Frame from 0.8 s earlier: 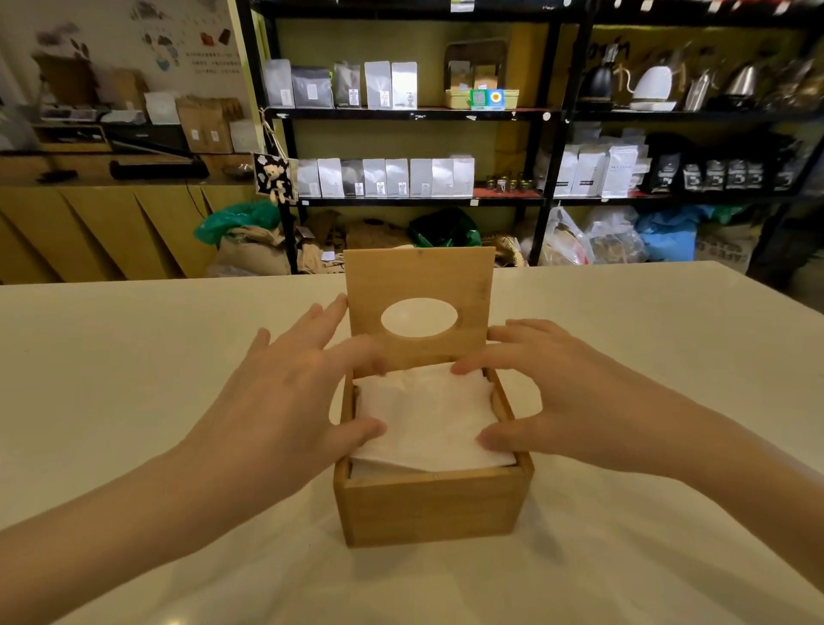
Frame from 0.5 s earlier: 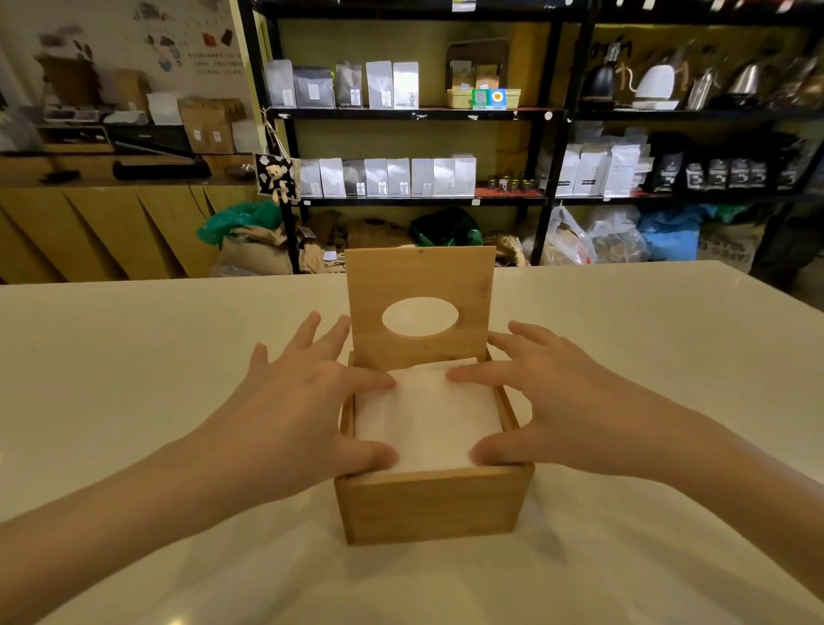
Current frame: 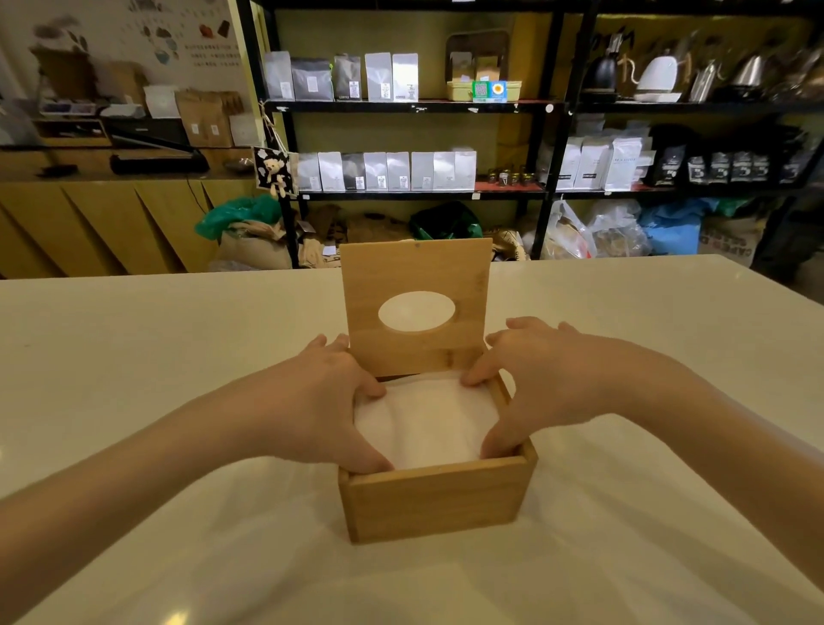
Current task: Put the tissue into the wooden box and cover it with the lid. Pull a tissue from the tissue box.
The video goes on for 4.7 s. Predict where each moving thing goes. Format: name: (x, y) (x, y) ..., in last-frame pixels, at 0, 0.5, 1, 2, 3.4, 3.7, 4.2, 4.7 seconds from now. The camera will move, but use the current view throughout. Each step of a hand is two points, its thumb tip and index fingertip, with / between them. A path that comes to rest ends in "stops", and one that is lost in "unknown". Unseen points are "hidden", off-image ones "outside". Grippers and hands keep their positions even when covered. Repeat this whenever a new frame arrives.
wooden lid with oval hole: (417, 307) (417, 307) (417, 307) (419, 309) (428, 402) (427, 407) stops
left hand: (396, 465)/(394, 382) (409, 411)/(403, 380) (424, 432)/(426, 397) (395, 362)/(369, 315) (383, 494)/(389, 401) (384, 522)/(385, 424) (407, 465)/(408, 345) (411, 468)/(408, 353)
right hand: (474, 459)/(472, 399) (436, 390)/(437, 375) (437, 440)/(430, 396) (469, 329)/(466, 269) (482, 475)/(452, 405) (482, 478)/(446, 417) (394, 404)/(382, 400) (388, 401)/(385, 405)

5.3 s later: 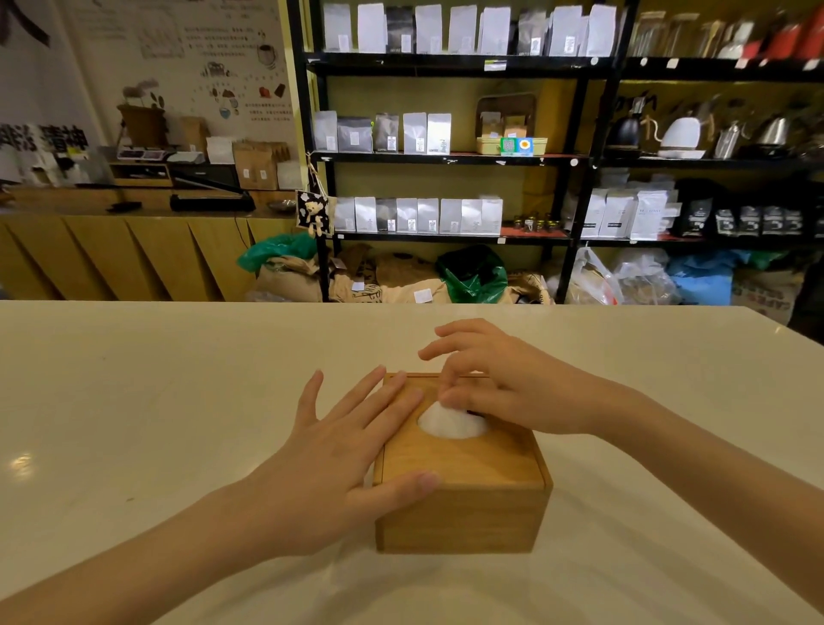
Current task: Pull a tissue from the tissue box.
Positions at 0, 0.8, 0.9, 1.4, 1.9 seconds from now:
white tissue sheet: (452, 420) (453, 401) (454, 400) (463, 376) (468, 372)
left hand: (439, 478)/(438, 376) (449, 398)/(445, 392) (446, 401)/(447, 391) (448, 414)/(441, 337) (420, 357)/(420, 317)
right hand: (433, 393)/(429, 405) (447, 363)/(437, 335) (443, 416)/(428, 350) (473, 386)/(458, 351) (499, 351)/(482, 290)

